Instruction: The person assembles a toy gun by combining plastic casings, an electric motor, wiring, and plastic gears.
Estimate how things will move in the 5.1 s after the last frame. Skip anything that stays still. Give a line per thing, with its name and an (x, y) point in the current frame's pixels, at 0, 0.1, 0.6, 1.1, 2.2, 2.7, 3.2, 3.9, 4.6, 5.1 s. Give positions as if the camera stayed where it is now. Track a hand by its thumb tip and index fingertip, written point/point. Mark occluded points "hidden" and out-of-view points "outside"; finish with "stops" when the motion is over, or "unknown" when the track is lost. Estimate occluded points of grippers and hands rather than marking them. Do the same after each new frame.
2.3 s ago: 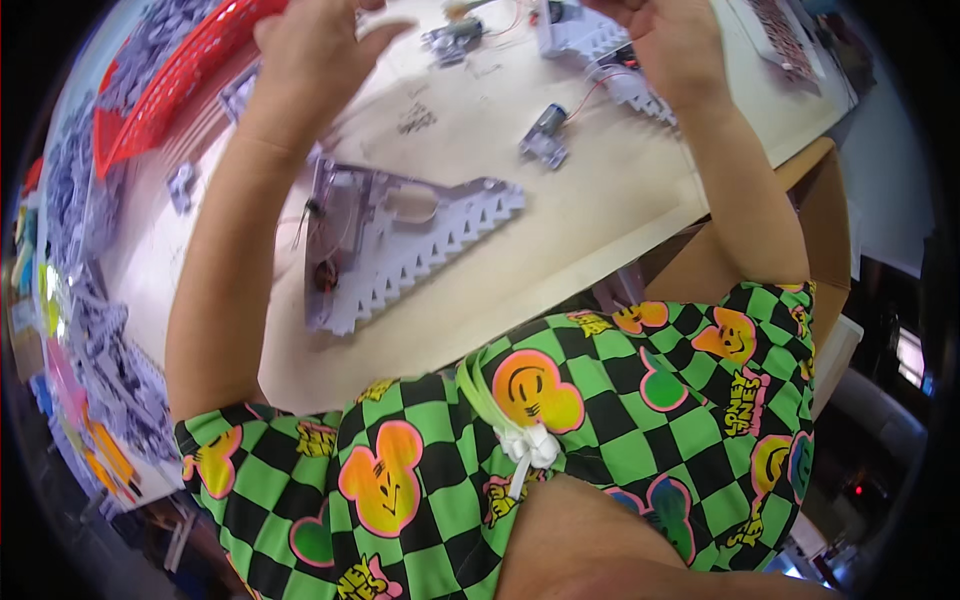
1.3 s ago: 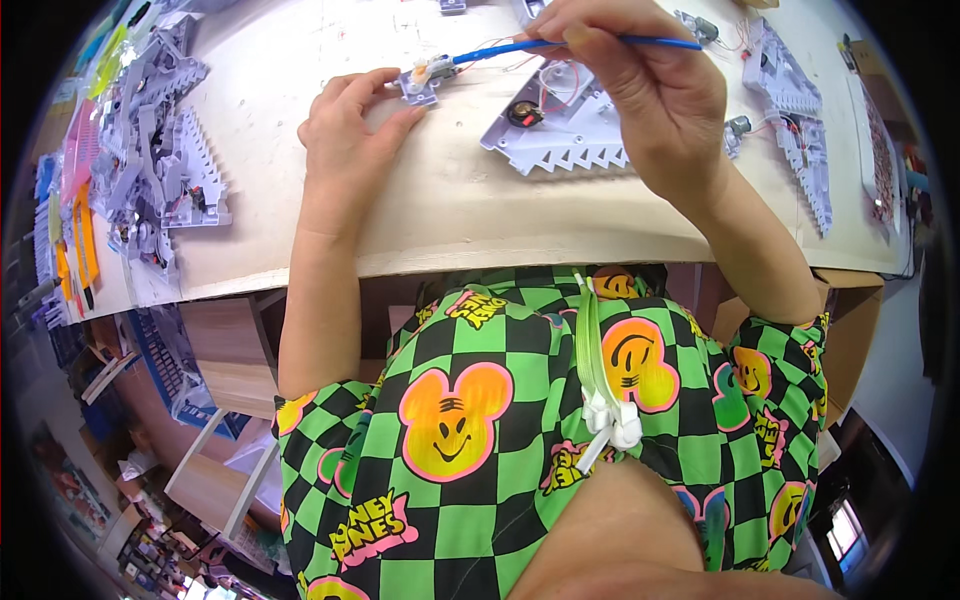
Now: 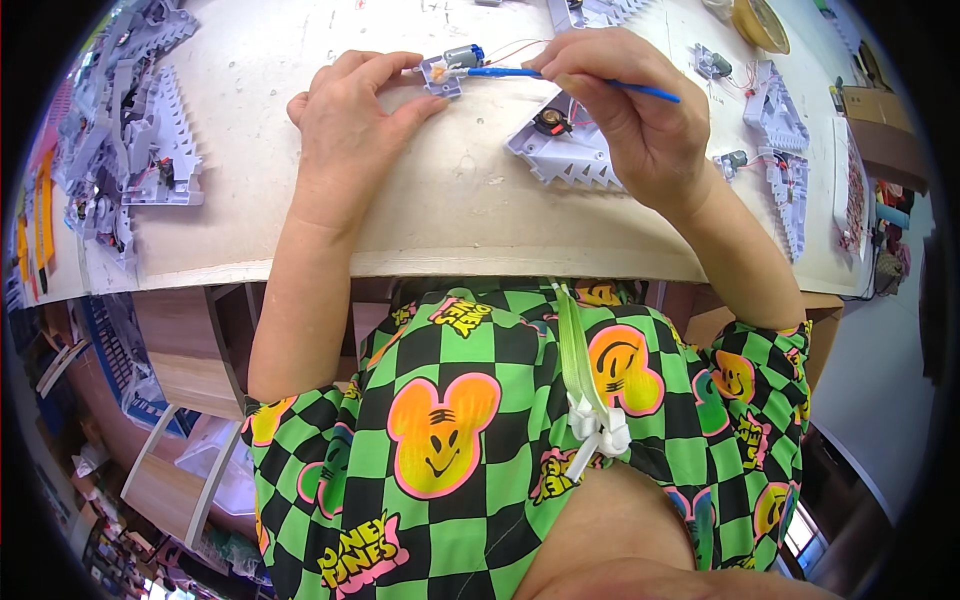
blue-handled brush: (552, 76) (560, 84) (552, 75) outside outside outside outside outside outside outside
left hand: (428, 102)/(411, 65) (429, 101)/(414, 64) (429, 98)/(411, 63) (423, 27)/outside outside stops
right hand: (571, 74)/(556, 65) (574, 85)/(562, 73) (573, 75)/(555, 63) outside outside outside outside outside outside outside

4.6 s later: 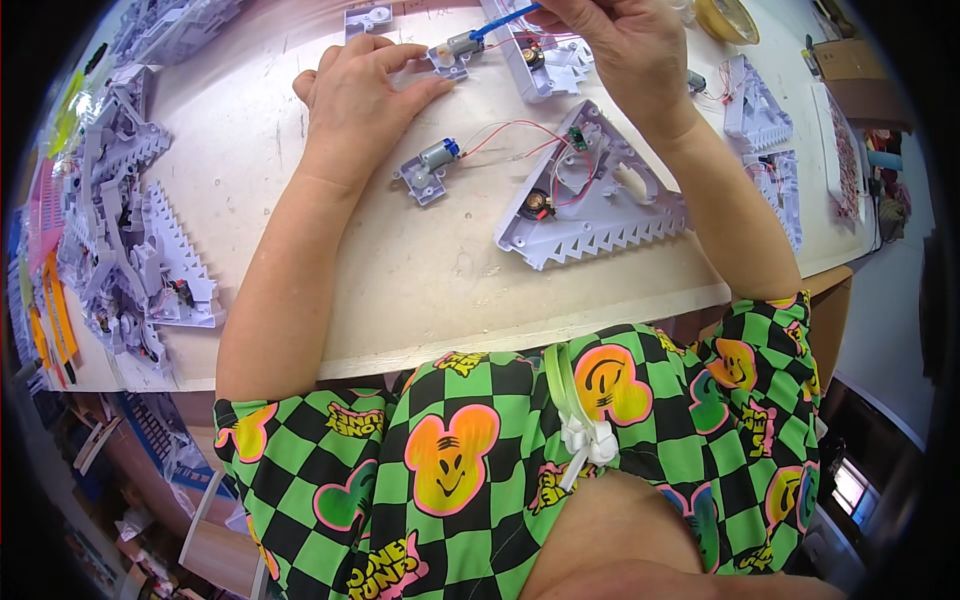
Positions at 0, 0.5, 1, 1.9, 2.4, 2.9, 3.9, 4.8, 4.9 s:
blue-handled brush: (518, 15) (540, 16) (720, 18) (817, 222) (808, 226) (795, 210) (788, 205) (807, 178) (803, 170)
small motor gearbox: hidden hidden (707, 168) (707, 168) (713, 147) stops
left hand: (442, 90)/(421, 57) (442, 87)/(419, 58) (445, 73)/(429, 42) (726, 210)/(728, 167) (720, 174)/(716, 141) (722, 177)/(711, 138) (719, 177)/(711, 137) (726, 165)/(723, 118) (724, 127)/(726, 76)
right hand: outside outside (788, 24)/(766, 19) (836, 241)/(829, 229) (813, 231)/(805, 221) (802, 215)/(794, 206) (801, 212)/(794, 206) (843, 215)/(835, 207) (849, 201)/(841, 193)

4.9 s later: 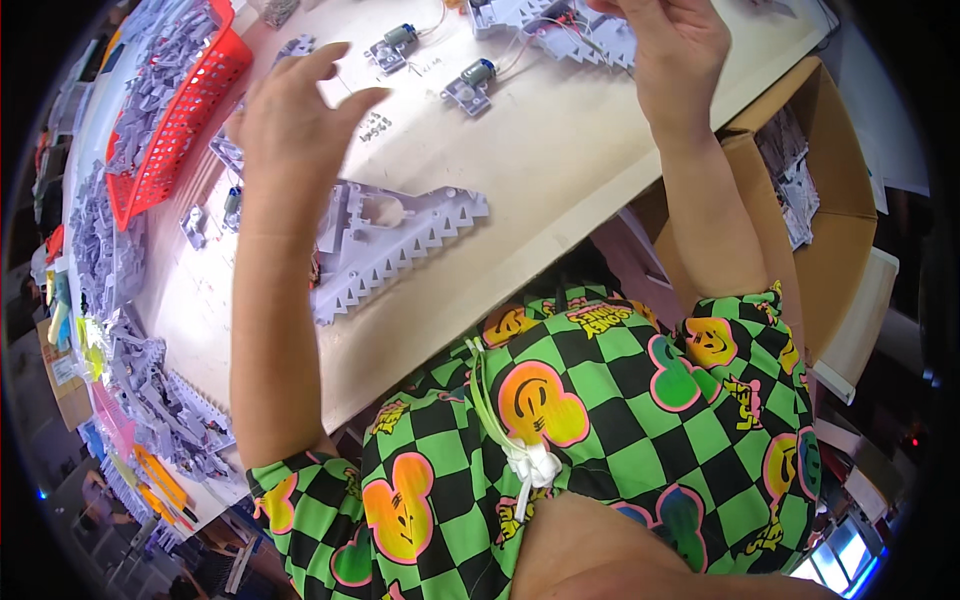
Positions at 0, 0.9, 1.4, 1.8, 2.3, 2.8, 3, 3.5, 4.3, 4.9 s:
blue-handled brush: (509, 16) outside outside outside outside outside outside outside outside hidden
left hand: (380, 94)/(340, 49) (385, 72)/(357, 53) (386, 71)/(357, 52) (388, 68)/(360, 56) (380, 63)/(356, 45) (274, 122)/(265, 92) (245, 182)/(237, 154) (246, 229)/(236, 198) (99, 257)/(91, 248) (122, 158)/(121, 158)
right hand: outside outside outside outside outside outside outside outside (316, 91)/(241, 125) (352, 61)/(312, 69)

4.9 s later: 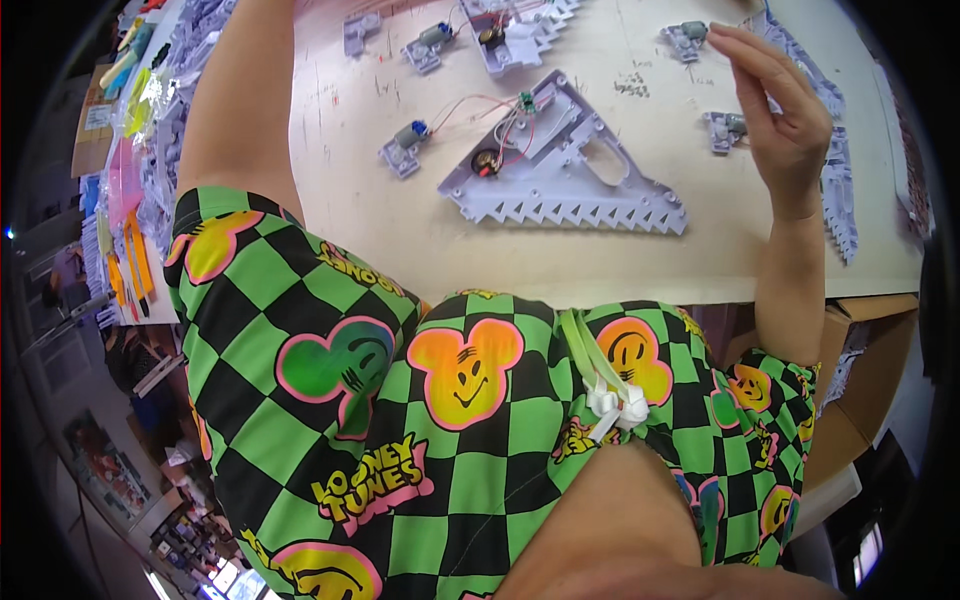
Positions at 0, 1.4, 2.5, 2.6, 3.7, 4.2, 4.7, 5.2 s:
small lavender gearbox cover: hidden (718, 104) (691, 27) (689, 27) (690, 20) stops
left hand: outside (693, 94)/(696, 52) (644, 35)/outside (644, 35)/outside (691, 41)/(681, 7) (695, 41)/(680, 6) (698, 44)/(681, 8) (696, 42)/(679, 15)
right hand: (735, 64)/(715, 39) (750, 143)/(728, 116) (718, 37)/(715, 20) (715, 36)/(713, 19) (728, 41)/(732, 39) (735, 41)/(735, 42) (728, 39)/(726, 38) (721, 34)/(719, 32)

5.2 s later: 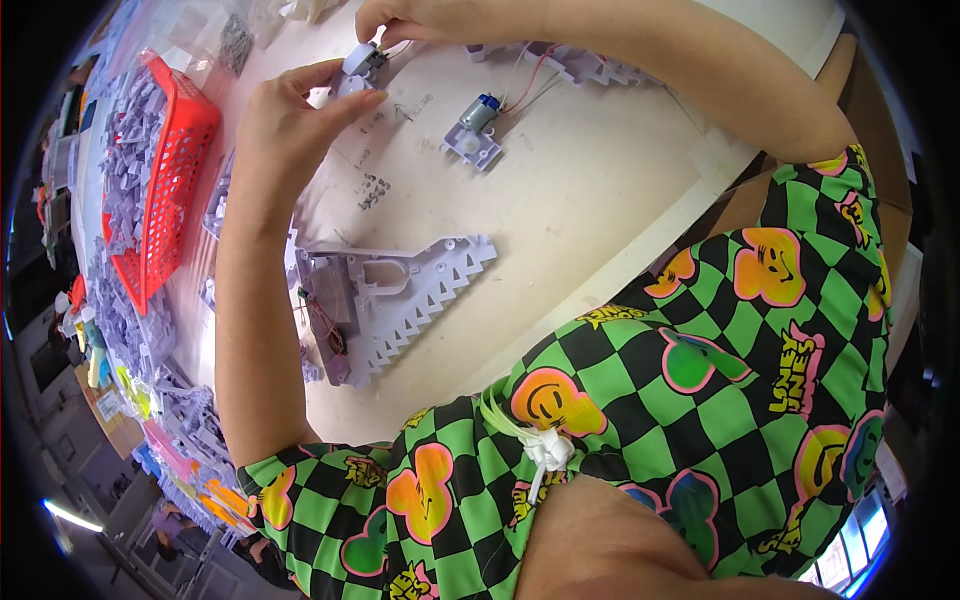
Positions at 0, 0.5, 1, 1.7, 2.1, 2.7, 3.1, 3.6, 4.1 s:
small motor gearbox: (365, 73) (351, 67) (345, 59) outside outside hidden hidden hidden hidden
small lavender gearbox cover: (357, 67) (344, 62) (336, 53) outside outside hidden hidden hidden hidden
lavender toothed gun casing: outside outside outside outside outside (506, 72) stops
left hand: (377, 101)/(353, 74) (363, 95)/(346, 70) (347, 89)/(324, 47) outside outside outside (120, 336)/(111, 327) (150, 283)/(140, 278) (203, 322)/(193, 308)
right hand: (402, 40)/(401, 37) (384, 45)/(378, 27) (385, 54)/(372, 26) unknown

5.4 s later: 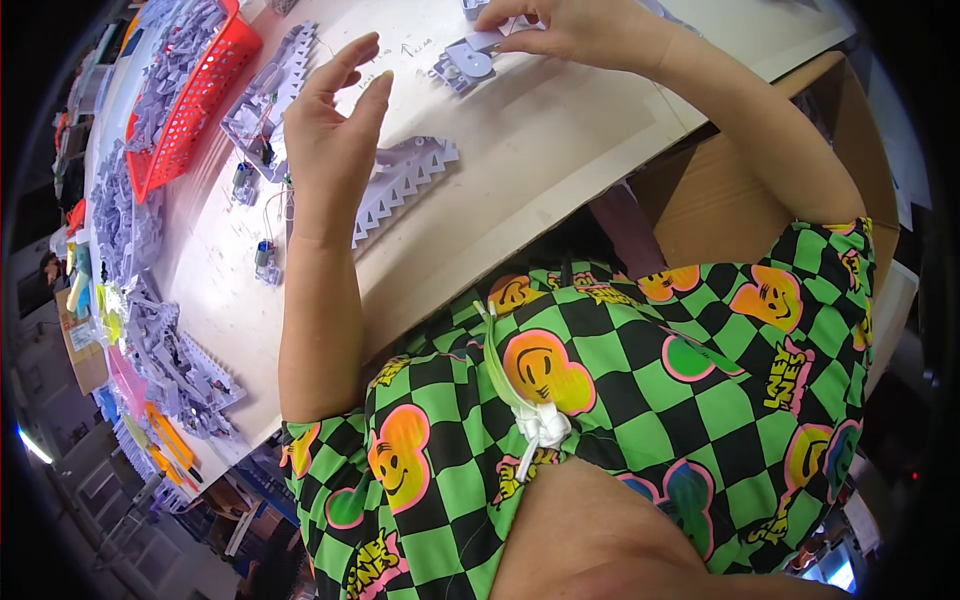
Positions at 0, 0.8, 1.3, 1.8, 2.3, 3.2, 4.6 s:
small motor gearbox: (454, 70) (454, 70) (463, 57) (461, 58) (453, 62) (459, 25) outside
small lavender gearbox cover: (474, 52) (463, 64) (475, 46) (475, 46) (473, 49) (474, 13) outside
left hand: (387, 74)/(367, 34) (472, 91)/(436, 51) (488, 76)/(453, 36) (487, 75)/(445, 37) (481, 80)/(450, 39) (443, 18)/(455, 22) (412, 88)/(411, 46)
right hand: (501, 38)/(493, 25) (497, 46)/(486, 37) (536, 36)/(534, 33) (518, 30)/(517, 31) (501, 31)/(502, 16) (514, 27)/outside outside

